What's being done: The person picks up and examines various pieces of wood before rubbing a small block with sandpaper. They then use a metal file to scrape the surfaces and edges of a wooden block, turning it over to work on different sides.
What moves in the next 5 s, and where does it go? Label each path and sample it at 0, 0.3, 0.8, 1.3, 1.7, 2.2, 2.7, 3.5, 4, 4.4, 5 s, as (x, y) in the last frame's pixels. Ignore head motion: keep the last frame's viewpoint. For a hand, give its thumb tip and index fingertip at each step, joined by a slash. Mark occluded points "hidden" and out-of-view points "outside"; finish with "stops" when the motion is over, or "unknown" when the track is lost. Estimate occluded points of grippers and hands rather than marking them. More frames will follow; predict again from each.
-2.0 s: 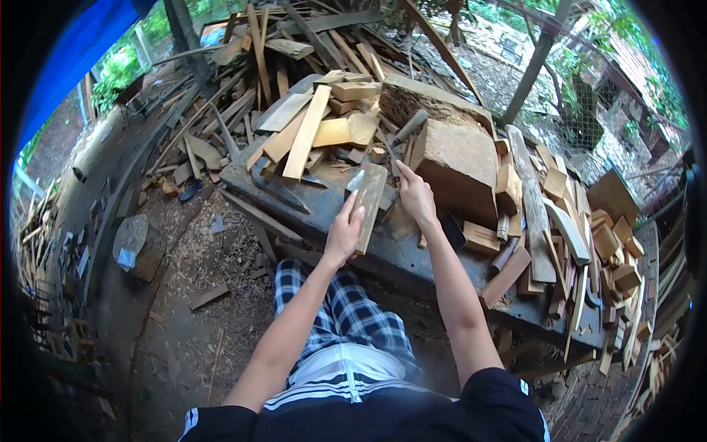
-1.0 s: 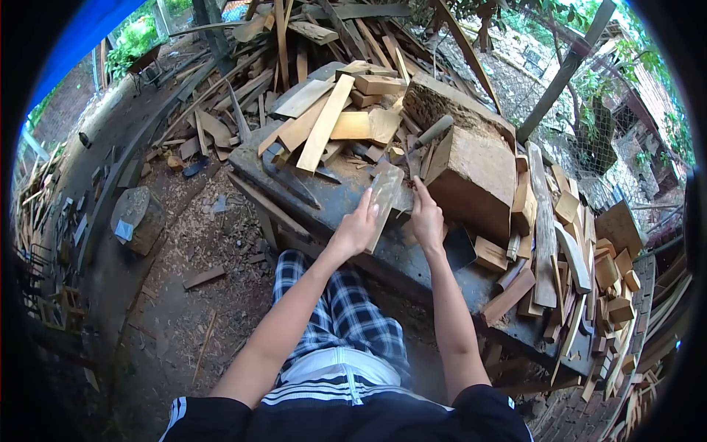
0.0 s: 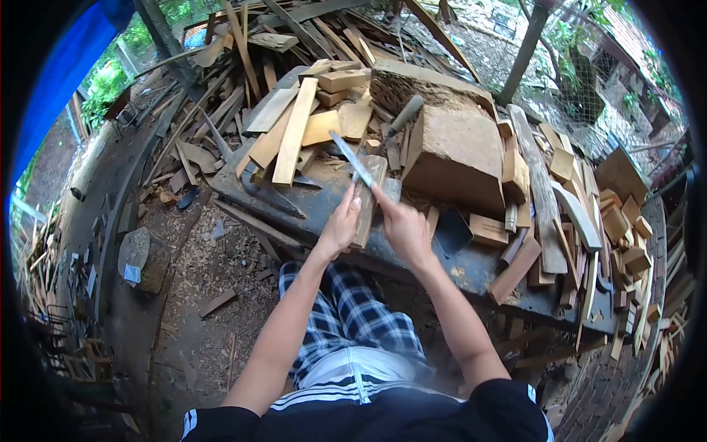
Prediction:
small brown wooden block: (367, 199) (366, 198) (366, 200) (366, 201) (363, 204) (352, 195) (366, 208) (366, 195) (368, 198) (368, 206) (372, 206)
flat metal file: (353, 160) (350, 165) (344, 174) (351, 165) (386, 140) (441, 167) (385, 174) (343, 156) (374, 134) (384, 136) (363, 149)
left hand: (356, 198)/(353, 182) (352, 195)/(349, 180) (354, 199)/(354, 184) (354, 200)/(353, 185) (354, 205)/(353, 188) (298, 197)/(339, 188) (346, 202)/(371, 208) (349, 196)/(361, 189) (350, 198)/(359, 189) (343, 202)/(363, 198) (351, 202)/(374, 207)
right hand: (389, 210)/(375, 186) (382, 219)/(369, 193) (384, 229)/(368, 205) (389, 218)/(373, 191) (401, 168)/(400, 155) (406, 198)/(405, 196) (406, 213)/(407, 193) (382, 208)/(368, 180) (391, 175)/(387, 155) (402, 183)/(399, 160) (392, 194)/(382, 172)

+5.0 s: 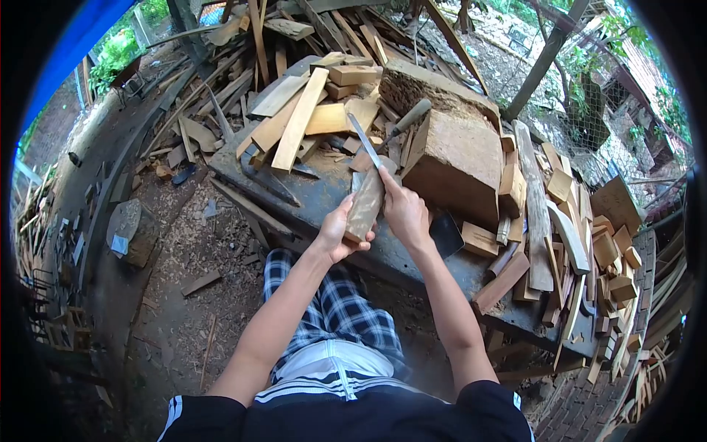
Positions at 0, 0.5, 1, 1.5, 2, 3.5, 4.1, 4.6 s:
small brown wooden block: (368, 201) (367, 200) (367, 202) (366, 205) (355, 191) (452, 132) (461, 134) (466, 133)
flat metal file: (366, 144) (341, 173) (365, 155) (377, 159) (364, 157) (466, 117) (456, 103) (469, 120)
left hand: (347, 195)/(370, 203) (345, 197)/(366, 198) (347, 197)/(368, 205) (347, 191)/(365, 200) (342, 192)/(355, 193) (448, 122)/(451, 135) (451, 125)/(455, 139) (463, 127)/(462, 135)
right hand: (389, 193)/(382, 169) (377, 226)/(364, 198) (393, 206)/(383, 182) (393, 178)/(384, 167) (368, 166)/(370, 152) (467, 168)/(470, 142) (477, 173)/(471, 140) (477, 163)/(475, 143)

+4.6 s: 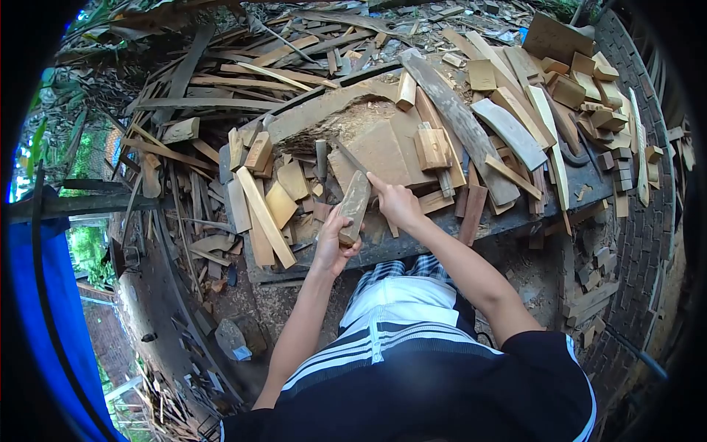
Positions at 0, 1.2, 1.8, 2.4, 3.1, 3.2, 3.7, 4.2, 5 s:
small brown wooden block: (353, 207) (353, 207) (353, 207) (353, 210) (352, 213) (350, 207) (348, 206) (347, 209) (340, 212)
flat metal file: (352, 160) (343, 176) (348, 160) (341, 163) (340, 168) (343, 158) (324, 178) (341, 163) (332, 165)
left hand: (347, 219)/(353, 201) (348, 216)/(351, 198) (351, 219)/(351, 198) (354, 222)/(351, 199) (350, 220)/(350, 200) (346, 216)/(351, 201) (331, 211)/(352, 209) (332, 213)/(353, 208) (324, 213)/(347, 209)
right hand: (381, 193)/(369, 172) (371, 205)/(356, 184) (374, 196)/(361, 174) (374, 194)/(358, 174) (368, 193)/(353, 175) (366, 184)/(354, 167) (369, 214)/(351, 190) (372, 196)/(361, 177) (369, 198)/(353, 179)

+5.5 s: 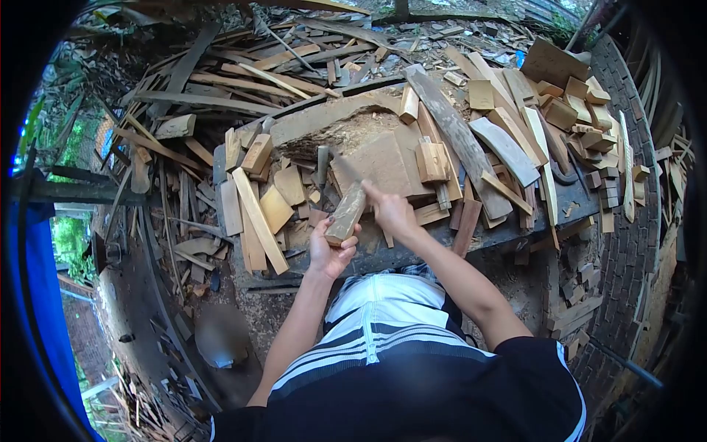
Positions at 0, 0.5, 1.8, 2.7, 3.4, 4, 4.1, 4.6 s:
flat metal file: (348, 169) (320, 189) (354, 165) (332, 182) (351, 174) (344, 169) (347, 162) (326, 179)
left hand: (329, 217)/(352, 216) (323, 215)/(348, 212) (332, 220)/(355, 218) (340, 216)/(352, 210) (344, 213)/(353, 205) (340, 212)/(352, 209) (338, 211)/(351, 211) (346, 216)/(354, 207)
right hand: (376, 203)/(363, 182) (366, 233)/(348, 208) (387, 202)/(371, 180) (373, 222)/(356, 199) (375, 206)/(364, 183) (376, 204)/(362, 182) (374, 195)/(362, 175) (368, 220)/(352, 198)

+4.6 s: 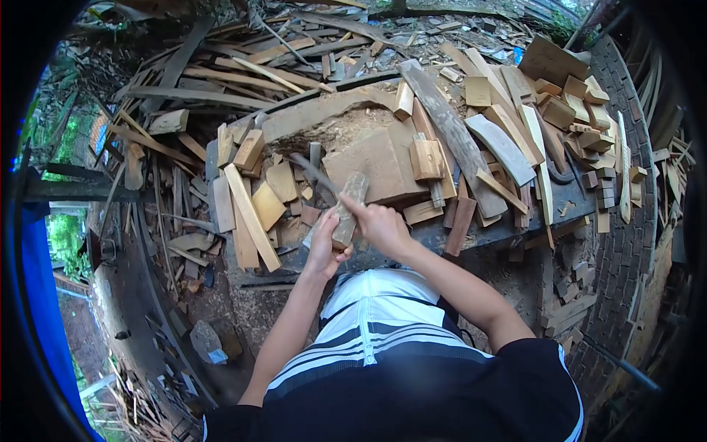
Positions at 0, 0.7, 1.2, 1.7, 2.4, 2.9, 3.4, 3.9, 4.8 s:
flat metal file: (317, 177) (342, 166) (319, 179) (353, 159) (331, 170) (318, 182) (347, 161) (327, 172) (319, 173)
left hand: (338, 216)/(346, 206) (329, 210)/(344, 212) (325, 211)/(347, 212) (328, 209)/(349, 210) (327, 208)/(342, 206) (316, 202)/(344, 202) (327, 207)/(348, 205) (328, 206)/(349, 206) (343, 211)/(345, 199)
right hand: (360, 219)/(344, 197) (368, 197)/(354, 176) (365, 224)/(348, 200) (377, 201)/(366, 178) (361, 203)/(347, 181) (367, 223)/(348, 201) (372, 197)/(361, 175) (364, 209)/(350, 188) (363, 203)/(347, 187)

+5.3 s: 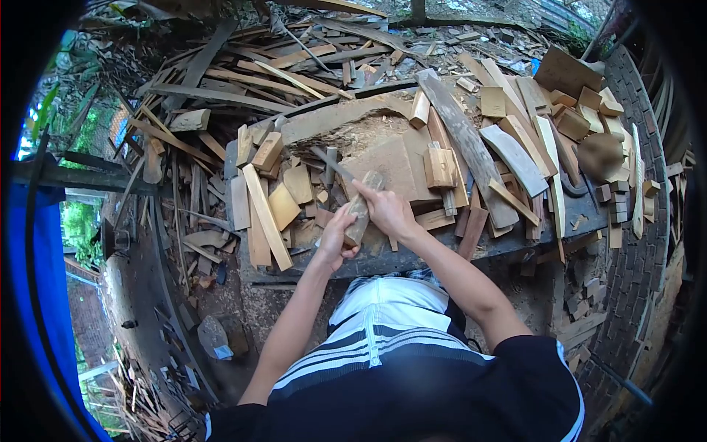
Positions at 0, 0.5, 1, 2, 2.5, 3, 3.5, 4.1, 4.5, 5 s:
flat metal file: (335, 166) (335, 173) (356, 157) (354, 164) (342, 174) (347, 172) (332, 177) (364, 167) (356, 176) (339, 189)
left hand: (354, 215)/(358, 202) (360, 217)/(362, 204) (349, 210)/(360, 202) (343, 220)/(356, 214) (341, 214)/(361, 214) (339, 205)/(361, 207) stops
right hand: (370, 197)/(357, 179) (375, 207)/(362, 188) (378, 191)/(368, 175) (375, 196)/(368, 178) (378, 210)/(365, 192) (380, 214)/(368, 190) (373, 224)/(359, 198) (388, 211)/(379, 187) (381, 215)/(371, 191) (383, 243)/(367, 214)

